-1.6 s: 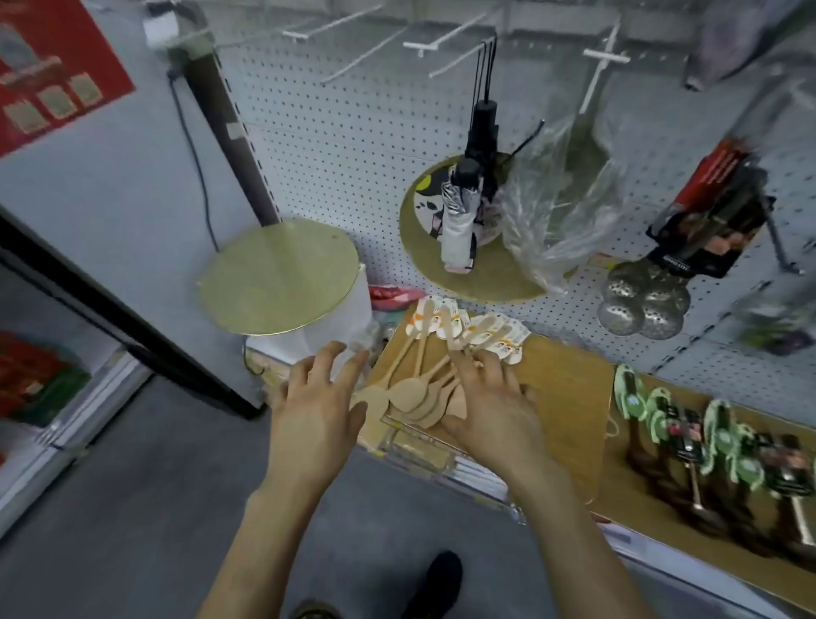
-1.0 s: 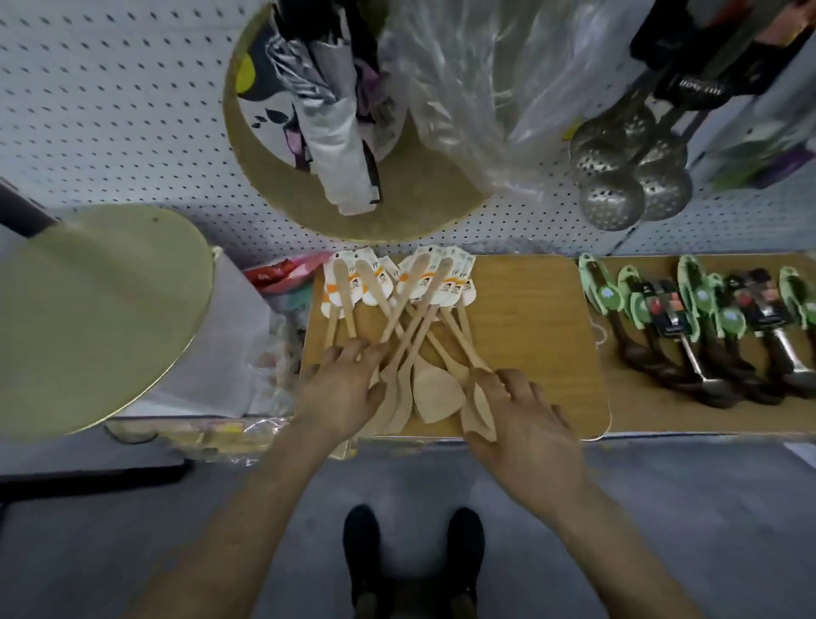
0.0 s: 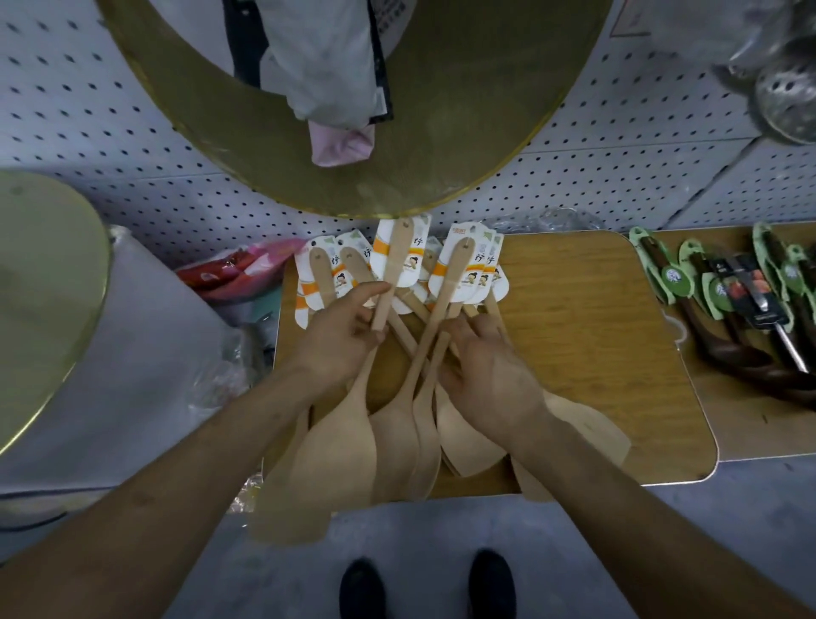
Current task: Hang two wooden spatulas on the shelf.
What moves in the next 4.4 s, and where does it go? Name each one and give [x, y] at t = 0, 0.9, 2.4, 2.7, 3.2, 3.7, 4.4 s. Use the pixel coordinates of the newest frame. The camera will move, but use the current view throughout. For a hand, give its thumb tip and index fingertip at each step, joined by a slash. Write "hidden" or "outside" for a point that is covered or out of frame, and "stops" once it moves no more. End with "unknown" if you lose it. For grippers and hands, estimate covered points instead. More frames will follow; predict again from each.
wooden spatula with card label: [366, 364] [385, 432] hidden hidden hidden hidden hidden
wooden spatula with card label: [437, 357] [493, 405] hidden hidden hidden hidden hidden
left hand: [375, 332]/[388, 286] [395, 405]/[421, 332] unknown
right hand: [444, 362]/[443, 321] [502, 381]/[490, 324] unknown

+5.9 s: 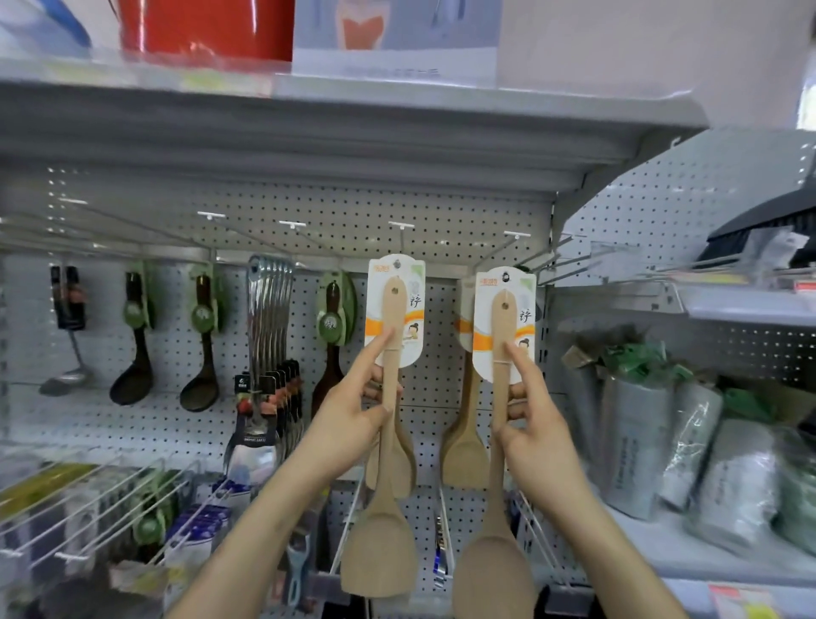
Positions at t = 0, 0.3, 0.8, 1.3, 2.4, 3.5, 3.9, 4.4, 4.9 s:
wooden spatula with card label: [388, 431] [381, 426] [382, 425] [387, 399] [388, 386] hidden hidden hidden hidden
wooden spatula with card label: [498, 447] [495, 439] [494, 435] [481, 419] [465, 396] hidden hidden hidden hidden
left hand: [386, 401]/[394, 326] [382, 393]/[390, 320] [382, 392]/[391, 322] [385, 382]/[394, 319] [266, 510]/[239, 450] unknown
right hand: [506, 422]/[509, 341] [505, 415]/[502, 332] [508, 418]/[506, 337] [490, 391]/[493, 331] [314, 499]/[313, 431] unknown

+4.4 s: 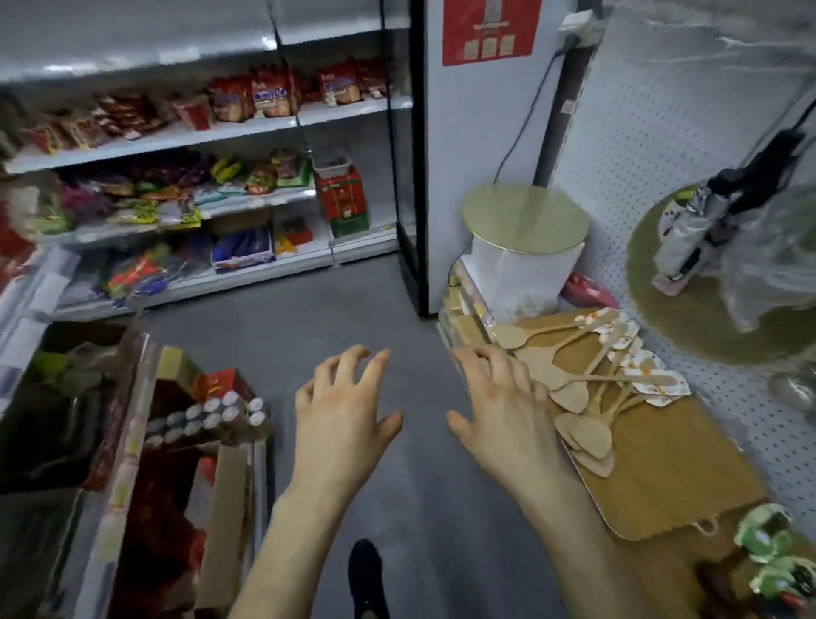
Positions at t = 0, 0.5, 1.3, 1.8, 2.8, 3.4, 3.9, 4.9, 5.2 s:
wooden spatula with card label: [570, 341] [570, 341] [570, 341] [565, 339] [537, 334] [569, 394] outside hidden hidden
wooden spatula with card label: [606, 379] [606, 379] [606, 379] [592, 374] [556, 388] [571, 438] outside hidden hidden
left hand: [401, 417]/[383, 351] [468, 313]/[479, 265] [551, 328]/[568, 314] [566, 341]/[580, 335] [546, 332]/[570, 325] [569, 395]/[627, 401] outside unknown
right hand: [446, 408]/[456, 343] [508, 331]/[536, 293] [573, 359]/[605, 348] [594, 373]/[617, 371] [565, 393]/[585, 375] [584, 456]/[640, 448] outside unknown

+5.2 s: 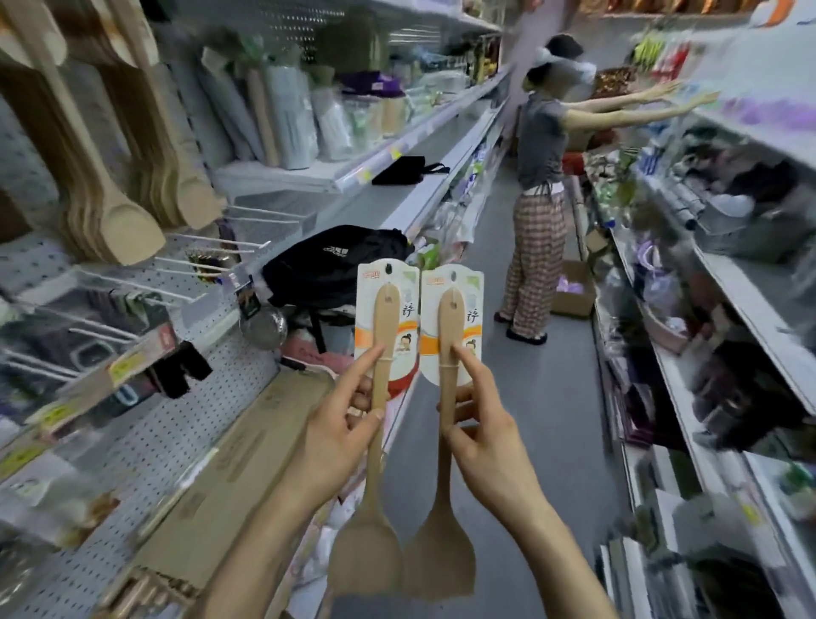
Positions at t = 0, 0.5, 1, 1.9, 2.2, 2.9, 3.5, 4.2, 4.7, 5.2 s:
wooden spatula with card label: [375, 437] [349, 304] [293, 230] [201, 125] [178, 131] [117, 123] [103, 107] hidden hidden hidden
wooden spatula with card label: [445, 440] [413, 268] [347, 201] [284, 110] [267, 113] [205, 105] [185, 94] hidden hidden hidden
left hand: [378, 409]/[382, 346] [338, 288]/[327, 233] [280, 208]/[257, 147] [172, 79]/outside [151, 86]/outside [87, 92]/[42, 7] [130, 183]/[79, 114] [251, 595]/outside unknown
right hand: [449, 411]/[454, 342] [403, 262]/[393, 199] [331, 195]/[317, 128] [261, 84]/[252, 1] [244, 86]/[233, 5] [186, 84]/[169, 15] [221, 161]/[189, 107] [259, 558]/[168, 589] unknown

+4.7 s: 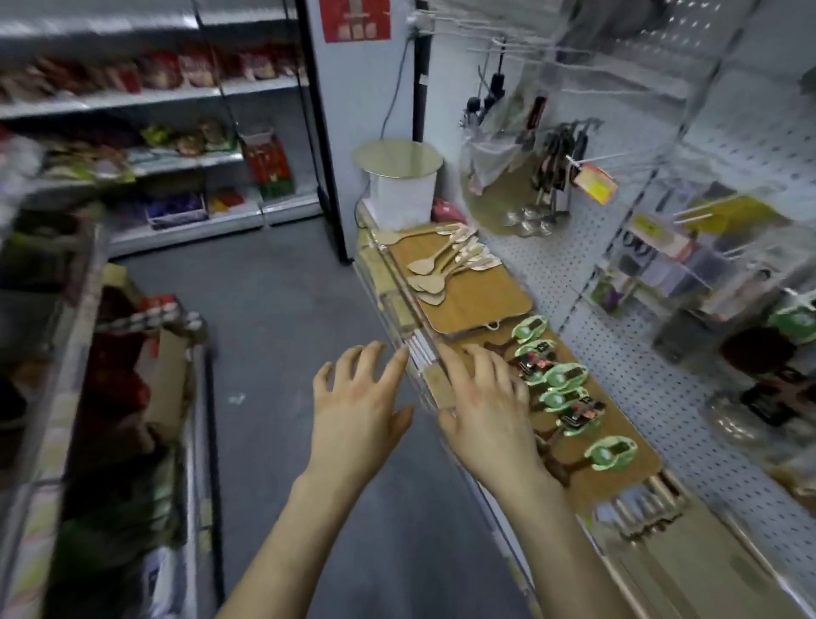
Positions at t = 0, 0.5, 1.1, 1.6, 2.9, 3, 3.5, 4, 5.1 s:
wooden spatula with card label: [437, 254] [437, 254] [437, 254] [437, 254] [440, 258] [439, 257] [409, 251] [392, 225] [394, 385]
wooden spatula with card label: hidden [451, 270] [451, 270] [451, 270] [455, 280] [455, 281] [435, 279] [397, 250] [334, 414]
left hand: [409, 418]/[398, 354] [340, 296]/[326, 254] [300, 229]/[298, 202] [342, 202]/[352, 183] [446, 250]/[456, 238] [444, 250]/[455, 237] [412, 247]/[430, 238] [392, 222]/[414, 209] [395, 373]/[411, 390]
right hand: [442, 413]/[445, 344] [363, 289]/[364, 243] [328, 232]/[338, 201] [368, 221]/[386, 208] [458, 268]/[469, 256] [460, 268]/[469, 257] [435, 271]/[445, 258] [393, 249]/[419, 227] [338, 402]/[351, 424]

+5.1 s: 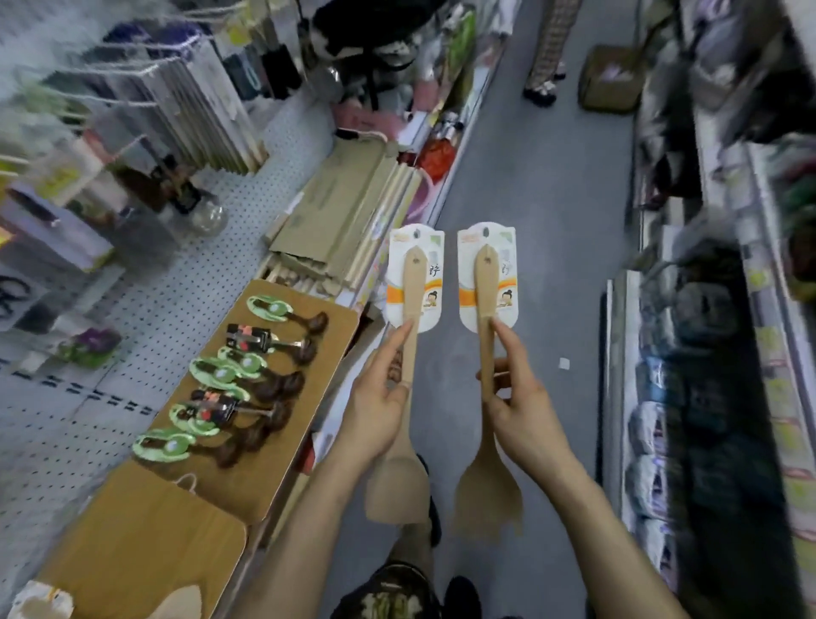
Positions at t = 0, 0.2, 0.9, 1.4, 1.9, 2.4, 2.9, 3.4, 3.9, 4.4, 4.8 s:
wooden spatula with card label: [405, 383] [428, 296] [473, 160] [450, 82] [415, 52] outside outside outside outside stops
wooden spatula with card label: [487, 389] [503, 315] [534, 151] [495, 74] [441, 35] outside outside outside outside outside outside
left hand: [397, 385]/[413, 321] [423, 303]/[439, 241] [469, 158]/[481, 115] [442, 90]/[442, 43] [408, 67]/[396, 21] [396, 8]/outside outside outside outside outside outside
right hand: [482, 378]/[492, 319] [492, 304]/[508, 246] [524, 137]/[543, 89] [494, 73]/[488, 21] [444, 44]/outside outside outside outside outside outside outside

